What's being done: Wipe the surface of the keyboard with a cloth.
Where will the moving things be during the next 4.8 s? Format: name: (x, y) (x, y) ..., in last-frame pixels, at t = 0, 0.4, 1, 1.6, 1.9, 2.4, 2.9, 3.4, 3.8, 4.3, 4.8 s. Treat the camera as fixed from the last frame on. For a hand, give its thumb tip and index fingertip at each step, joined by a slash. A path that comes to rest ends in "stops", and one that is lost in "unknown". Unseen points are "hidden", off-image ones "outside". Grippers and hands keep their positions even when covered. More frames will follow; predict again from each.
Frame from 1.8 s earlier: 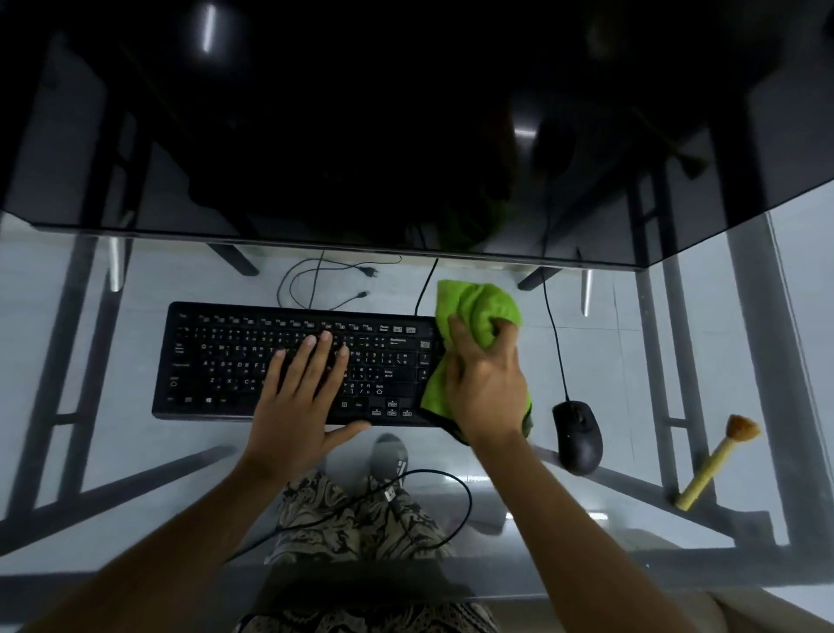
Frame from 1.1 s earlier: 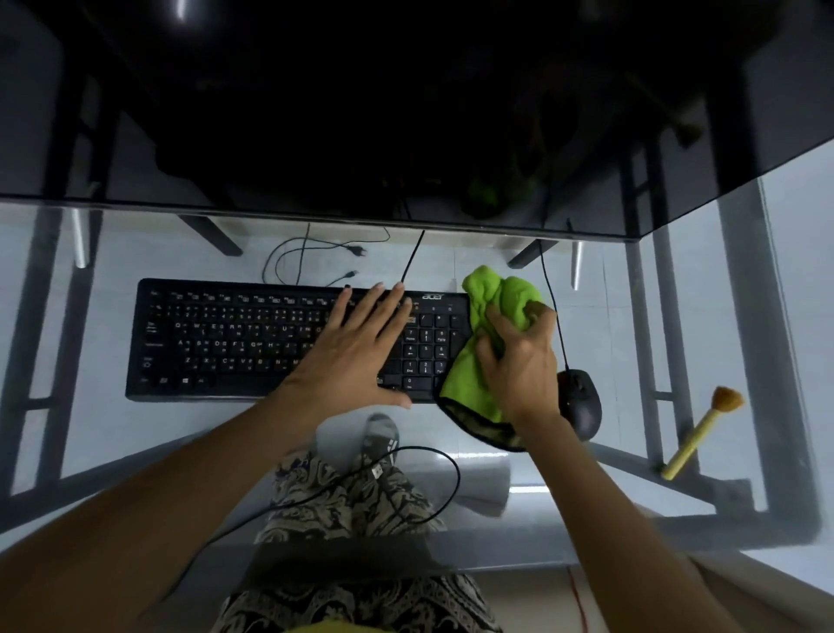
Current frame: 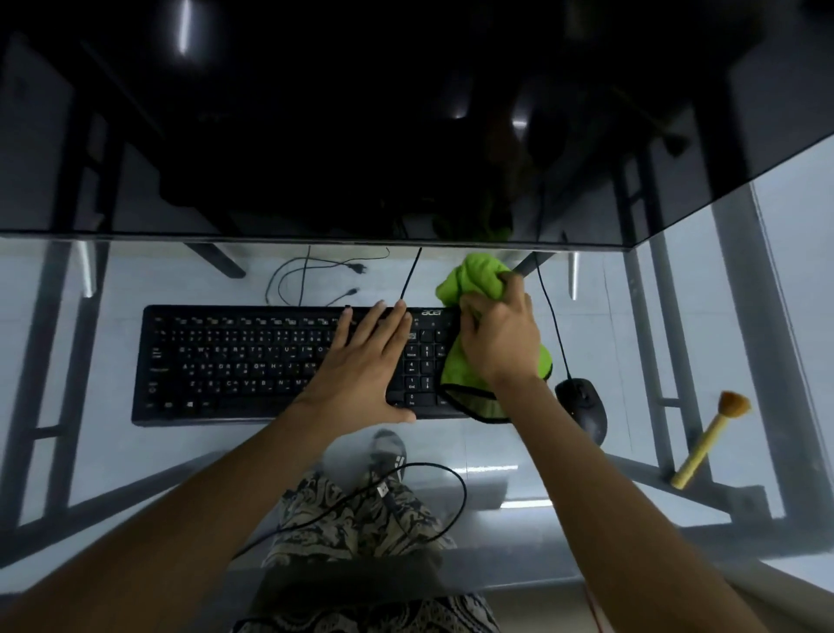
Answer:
green cleaning cloth: (485, 337) (458, 369) (482, 366) (488, 373) (344, 383) (329, 395) (338, 371) (419, 340) (296, 351) (366, 339) (421, 349)
left hand: (421, 413)/(408, 307) (422, 414)/(408, 308) (419, 415)/(406, 309) (338, 399)/(295, 316) (226, 429)/(147, 348) (209, 425)/(145, 348) (204, 423)/(141, 349) (207, 422)/(140, 346) (206, 423)/(143, 348) (196, 430)/(225, 385) (183, 425)/(231, 390)
right hand: (470, 308)/(468, 303) (440, 353)/(435, 322) (458, 349)/(458, 321) (462, 368)/(455, 337) (315, 393)/(283, 386) (289, 423)/(265, 427) (284, 385)/(257, 366) (375, 339)/(365, 314) (258, 360)/(236, 340) (324, 348)/(307, 320) (386, 360)/(376, 328)

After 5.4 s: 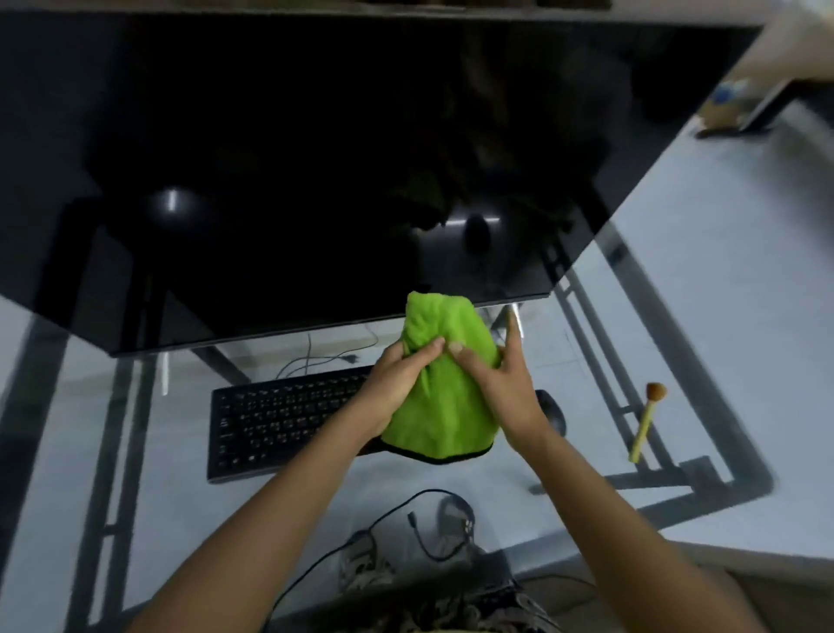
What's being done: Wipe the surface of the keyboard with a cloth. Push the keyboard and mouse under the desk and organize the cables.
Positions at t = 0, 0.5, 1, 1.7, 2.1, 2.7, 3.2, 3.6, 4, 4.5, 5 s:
green cleaning cloth: (442, 385) (644, 423) stops
black keyboard: (341, 415) (341, 415) (341, 415) (345, 411) (343, 368) (337, 346) stops
black wired mouse: (551, 414) (551, 414) (551, 414) (551, 414) (551, 414) (551, 414) (544, 412) (493, 349) (479, 323) (473, 327) (473, 327)
loose black cable: (397, 508) (397, 508) (397, 508) (397, 508) (397, 508) (397, 508) (397, 508) (397, 508) (397, 508) (397, 508) (395, 437)
left hand: (445, 340)/(451, 343) (630, 390)/(605, 388) (594, 391)/(578, 350) (257, 448)/(211, 453) (271, 415)/(223, 390) (294, 378)/(244, 353) (462, 408)/(453, 376) (462, 404)/(455, 372) (462, 398)/(456, 369) (399, 415)/(390, 404) (380, 437)/(378, 430)
right hand: (451, 345)/(498, 305) (659, 394)/(681, 376) (623, 413)/(649, 378) (423, 442)/(459, 382) (415, 395)/(454, 345) (432, 352)/(461, 320) (539, 422)/(557, 399) (483, 361)/(507, 347) (465, 330)/(493, 330) (438, 454)/(438, 427) (411, 419)/(406, 420)

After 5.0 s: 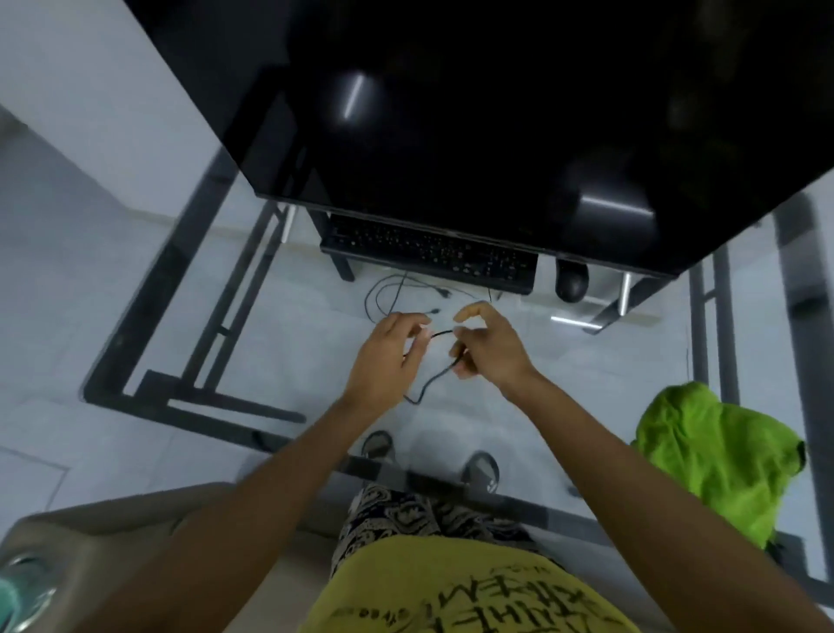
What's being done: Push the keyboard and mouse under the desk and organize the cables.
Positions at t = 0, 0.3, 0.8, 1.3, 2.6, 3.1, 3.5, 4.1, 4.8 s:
loose black cable: (440, 335) (421, 137) outside outside outside outside outside outside outside
left hand: (426, 327)/(428, 324) (389, 140)/(399, 170) outside outside outside outside outside outside outside
right hand: (462, 329)/(458, 328) (477, 137)/(469, 131) outside/(283, 58) outside outside outside outside outside outside

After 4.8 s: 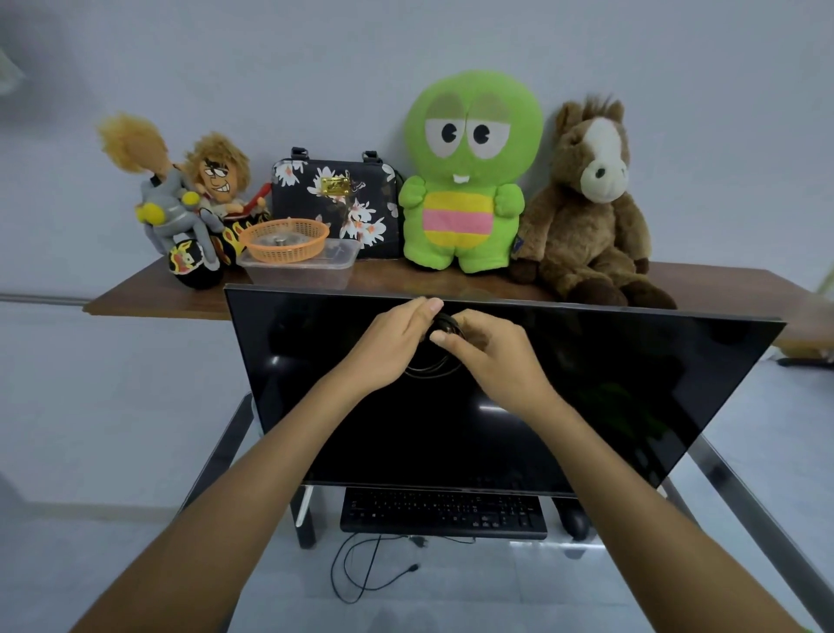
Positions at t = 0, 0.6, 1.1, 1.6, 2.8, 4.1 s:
loose black cable: (435, 347) (461, 330) (551, 495) (552, 576) (563, 581) (563, 581)
left hand: (439, 298)/(428, 334) (453, 312)/(464, 295) (526, 493)/(539, 476) (534, 566)/(536, 562) outside (828, 426)/(831, 431)
right hand: (435, 334)/(437, 339) (481, 299)/(478, 296) (559, 479)/(559, 474) (565, 573)/(563, 571) outside outside

